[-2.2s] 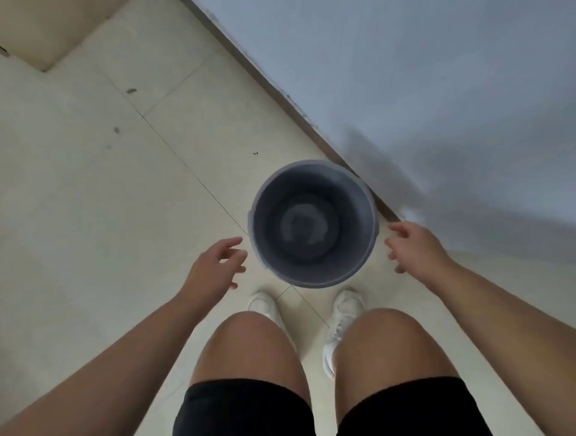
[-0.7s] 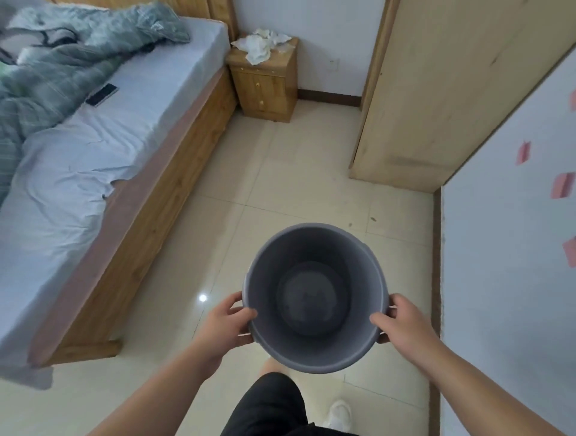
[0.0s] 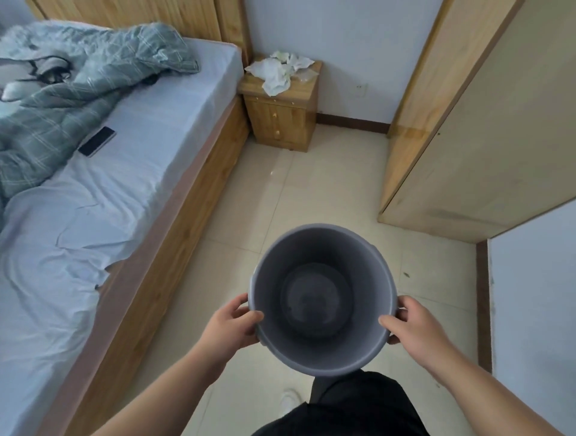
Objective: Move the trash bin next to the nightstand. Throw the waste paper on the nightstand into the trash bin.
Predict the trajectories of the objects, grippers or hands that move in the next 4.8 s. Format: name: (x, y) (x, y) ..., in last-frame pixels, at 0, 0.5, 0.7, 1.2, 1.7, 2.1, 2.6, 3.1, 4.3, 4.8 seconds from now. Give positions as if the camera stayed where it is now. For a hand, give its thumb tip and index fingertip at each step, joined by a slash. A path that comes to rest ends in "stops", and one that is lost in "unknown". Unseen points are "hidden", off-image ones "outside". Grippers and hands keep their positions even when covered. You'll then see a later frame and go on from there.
gray plastic trash bin: (322, 299) (301, 160) (292, 128) (282, 77) (274, 95) (276, 136) (275, 143) (274, 137) stops
crumpled white tissue: hidden hidden hidden hidden (293, 63) (293, 63) (293, 63) (293, 63) (291, 61) (288, 43)
left hand: (263, 313)/(262, 295) (253, 172)/(252, 162) (249, 139)/(249, 131) (247, 85)/(248, 83) (248, 104)/(248, 101) (256, 143)/(255, 140) (256, 151)/(255, 149) (250, 112)/(252, 112) (282, 67)/(272, 62) (271, 52)/(271, 47)
right hand: (382, 320)/(381, 310) (350, 166)/(349, 163) (334, 132)/(334, 129) (314, 74)/(316, 80) (301, 94)/(302, 93) (298, 138)/(298, 135) (294, 142)/(295, 140) (293, 111)/(291, 111) (291, 62)/(292, 57) (291, 43)/(291, 42)

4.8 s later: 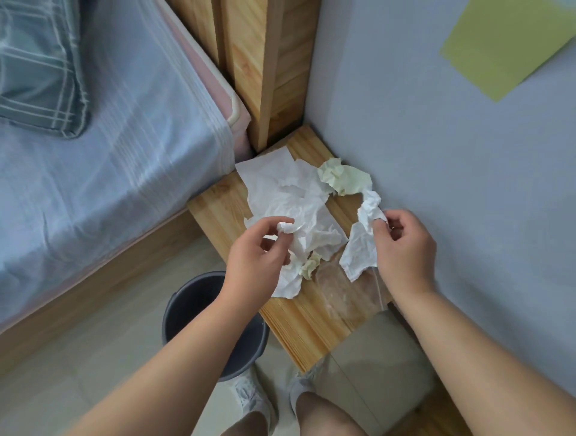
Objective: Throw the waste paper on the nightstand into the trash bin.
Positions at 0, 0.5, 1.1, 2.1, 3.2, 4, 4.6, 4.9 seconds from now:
small white tissue scrap: (286, 230) (169, 342) (193, 336) hidden hidden hidden hidden hidden
crumpled white tissue: (370, 209) (212, 330) (220, 326) hidden hidden hidden hidden hidden
white tissue piece: hidden hidden hidden (296, 224) (171, 346) hidden hidden hidden
square white tissue: (358, 253) (358, 253) (358, 253) (368, 244) (210, 329) (210, 334) hidden hidden
large crumpled white tissue: (306, 236) (306, 236) (306, 236) (306, 236) (306, 236) (306, 236) (306, 236) (286, 251)
left hand: (287, 231)/(295, 222) (164, 344)/(163, 335) (199, 357)/(190, 345) (300, 232)/(296, 214) (161, 359)/(168, 352) (203, 322)/(203, 310) (277, 278)/(252, 235) (263, 275)/(252, 238)
right hand: (379, 220)/(378, 220) (227, 333)/(230, 339) (236, 348)/(236, 335) (381, 253)/(383, 239) (226, 323)/(221, 325) (227, 328)/(220, 324) (309, 246)/(301, 218) (316, 232)/(312, 228)

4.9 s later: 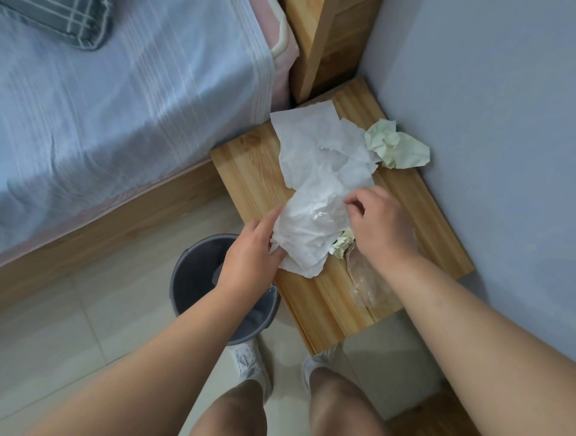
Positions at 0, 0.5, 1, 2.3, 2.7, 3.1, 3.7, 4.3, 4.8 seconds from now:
large crumpled white tissue: (312, 223) (317, 209) (231, 235) (251, 280) stops
flat white tissue sheet: (308, 138) (308, 138) (308, 138) (308, 138) (308, 138) (315, 158) (299, 143) (171, 243) (197, 296)
narrow white tissue strip: hidden hidden (358, 206) (358, 206) (358, 206) (351, 199) (395, 177) (228, 260) (226, 298)
left hand: (285, 244)/(278, 200) (275, 237)/(278, 223) (162, 282)/(165, 273) (227, 260)/(237, 256) (308, 173)/(302, 146) (301, 182)/(307, 163) (280, 163)/(303, 171) (127, 270)/(149, 279) (169, 315)/(183, 322)
right hand: (353, 204)/(349, 199) (359, 195)/(351, 189) (243, 238)/(240, 245) (283, 265)/(276, 264) (370, 205)/(376, 188) (366, 205)/(366, 206) (407, 184)/(401, 184) (241, 268)/(235, 271) (232, 299)/(232, 303)

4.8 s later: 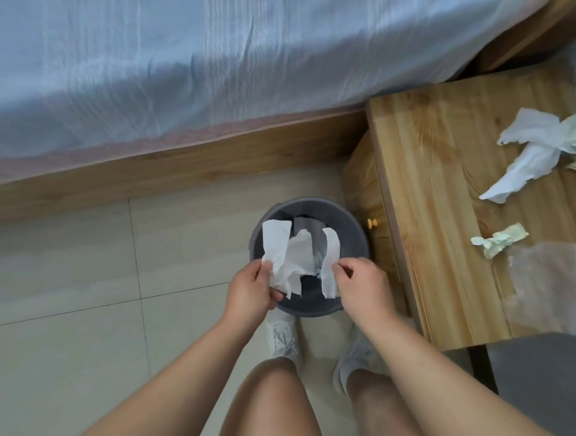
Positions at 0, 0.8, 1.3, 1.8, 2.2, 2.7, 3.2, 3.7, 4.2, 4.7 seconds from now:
flat white tissue sheet: (286, 253) hidden hidden hidden (306, 241) stops
long torn white tissue: (522, 172) (522, 172) (522, 172) (502, 167) (497, 184) (378, 229) (283, 263) (296, 278) hidden hidden
small torn white tissue: (531, 128) (531, 128) (531, 128) (506, 142) (465, 161) (355, 198) (256, 230) (205, 294) stops
large crumpled pale green paper: (569, 135) (569, 135) outside (569, 156) outside (477, 200) (328, 253) (330, 259) (348, 238) hidden
clear plastic bag: (542, 286) (542, 286) (542, 286) (542, 286) (542, 286) (542, 286) (542, 286) (542, 286) (542, 286) (552, 280)
left hand: (264, 262)/(276, 274) (377, 215)/(388, 218) outside/(572, 112) (486, 176)/(524, 115) (485, 201)/(537, 105) (379, 237)/(400, 201) (278, 264)/(281, 255) (291, 260)/(291, 256) (310, 261)/(316, 262) (527, 249)/(534, 219)
right hand: (337, 265)/(332, 271) (429, 232)/(420, 221) outside outside outside (488, 211)/(504, 186) (329, 262)/(334, 246) (321, 265)/(337, 254) (360, 264)/(368, 245) outside

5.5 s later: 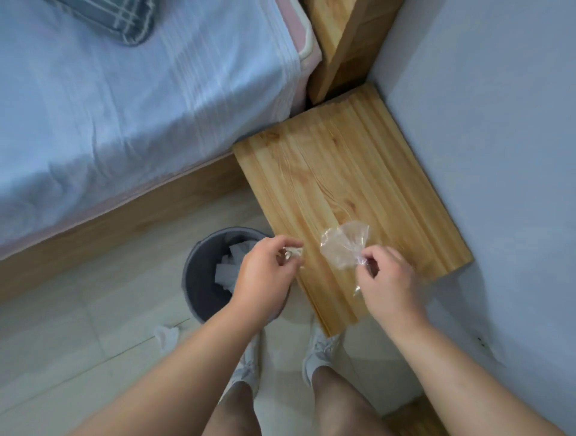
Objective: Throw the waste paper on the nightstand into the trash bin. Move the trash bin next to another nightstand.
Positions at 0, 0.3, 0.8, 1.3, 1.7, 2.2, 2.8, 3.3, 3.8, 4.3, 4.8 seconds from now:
gray plastic trash bin: (234, 279) (234, 279) (234, 279) (234, 279) (234, 279) (234, 279) (234, 279) (234, 279) (234, 279) (238, 280) (87, 345)
small torn white tissue: (167, 338) (167, 338) (167, 338) (167, 338) (167, 338) (167, 338) (173, 325) (177, 288) (230, 289) (219, 286) hidden
small crumpled pale green paper: (292, 253) (193, 281) (191, 303) hidden hidden hidden hidden hidden hidden hidden hidden
clear plastic bag: (346, 246) (265, 247) (219, 275) (214, 275) hidden hidden hidden hidden hidden hidden hidden
left hand: (300, 253)/(305, 244) (194, 283)/(193, 272) (185, 307)/(180, 292) (179, 318)/(178, 297) (126, 335)/(126, 324) (158, 350)/(158, 328) (164, 321)/(165, 323) (161, 290)/(160, 300) (212, 294)/(212, 277) (188, 297)/(191, 279) outside
right hand: (364, 266)/(360, 265) (275, 269)/(273, 270) (232, 288)/(235, 285) (232, 306)/(239, 295) (214, 295)/(214, 289) (222, 276)/(240, 274) (215, 292)/(216, 296) (245, 299)/(240, 305) (280, 300)/(276, 300) (270, 301)/(274, 298) (161, 361)/(153, 327)

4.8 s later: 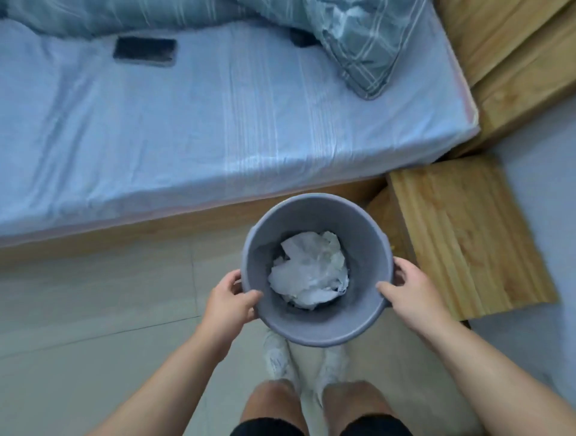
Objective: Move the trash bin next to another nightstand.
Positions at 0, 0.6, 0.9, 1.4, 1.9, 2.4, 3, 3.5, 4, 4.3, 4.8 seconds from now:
gray plastic trash bin: (318, 269) (142, 420) outside outside outside outside outside outside outside outside outside
left hand: (258, 300)/(258, 278) outside outside unknown
right hand: (377, 287)/(377, 265) (249, 395)/(229, 334) outside outside outside outside outside outside outside outside outside

